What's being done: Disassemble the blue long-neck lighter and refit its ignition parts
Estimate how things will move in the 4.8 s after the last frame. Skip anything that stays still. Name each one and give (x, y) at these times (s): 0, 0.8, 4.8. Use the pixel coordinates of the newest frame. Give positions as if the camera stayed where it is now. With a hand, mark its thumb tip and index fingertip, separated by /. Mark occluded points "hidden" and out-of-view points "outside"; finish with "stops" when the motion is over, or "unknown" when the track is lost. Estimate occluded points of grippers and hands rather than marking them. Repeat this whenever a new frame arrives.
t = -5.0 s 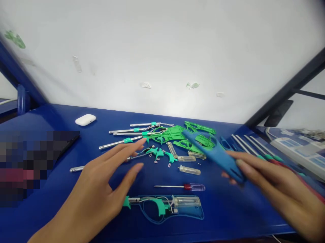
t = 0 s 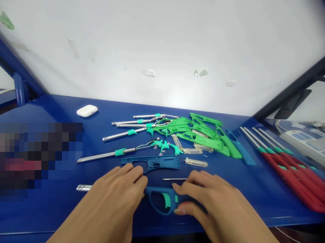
blue long-neck lighter body with ignition parts: (162, 201) (192, 190) hidden
blue lighter cover shell: (173, 199) (201, 186) hidden
left hand: (133, 191)/(144, 197) (139, 183)/(152, 173) unknown
right hand: (181, 204)/(173, 201) (213, 199)/(201, 176) (210, 158)/(206, 157)

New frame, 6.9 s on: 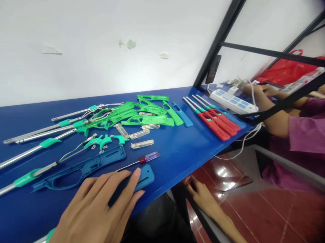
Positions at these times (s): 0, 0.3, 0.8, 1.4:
right hand: (182, 182)/(183, 184) (182, 183)/(183, 184) (183, 182)/(183, 185) (180, 190)/(178, 184)

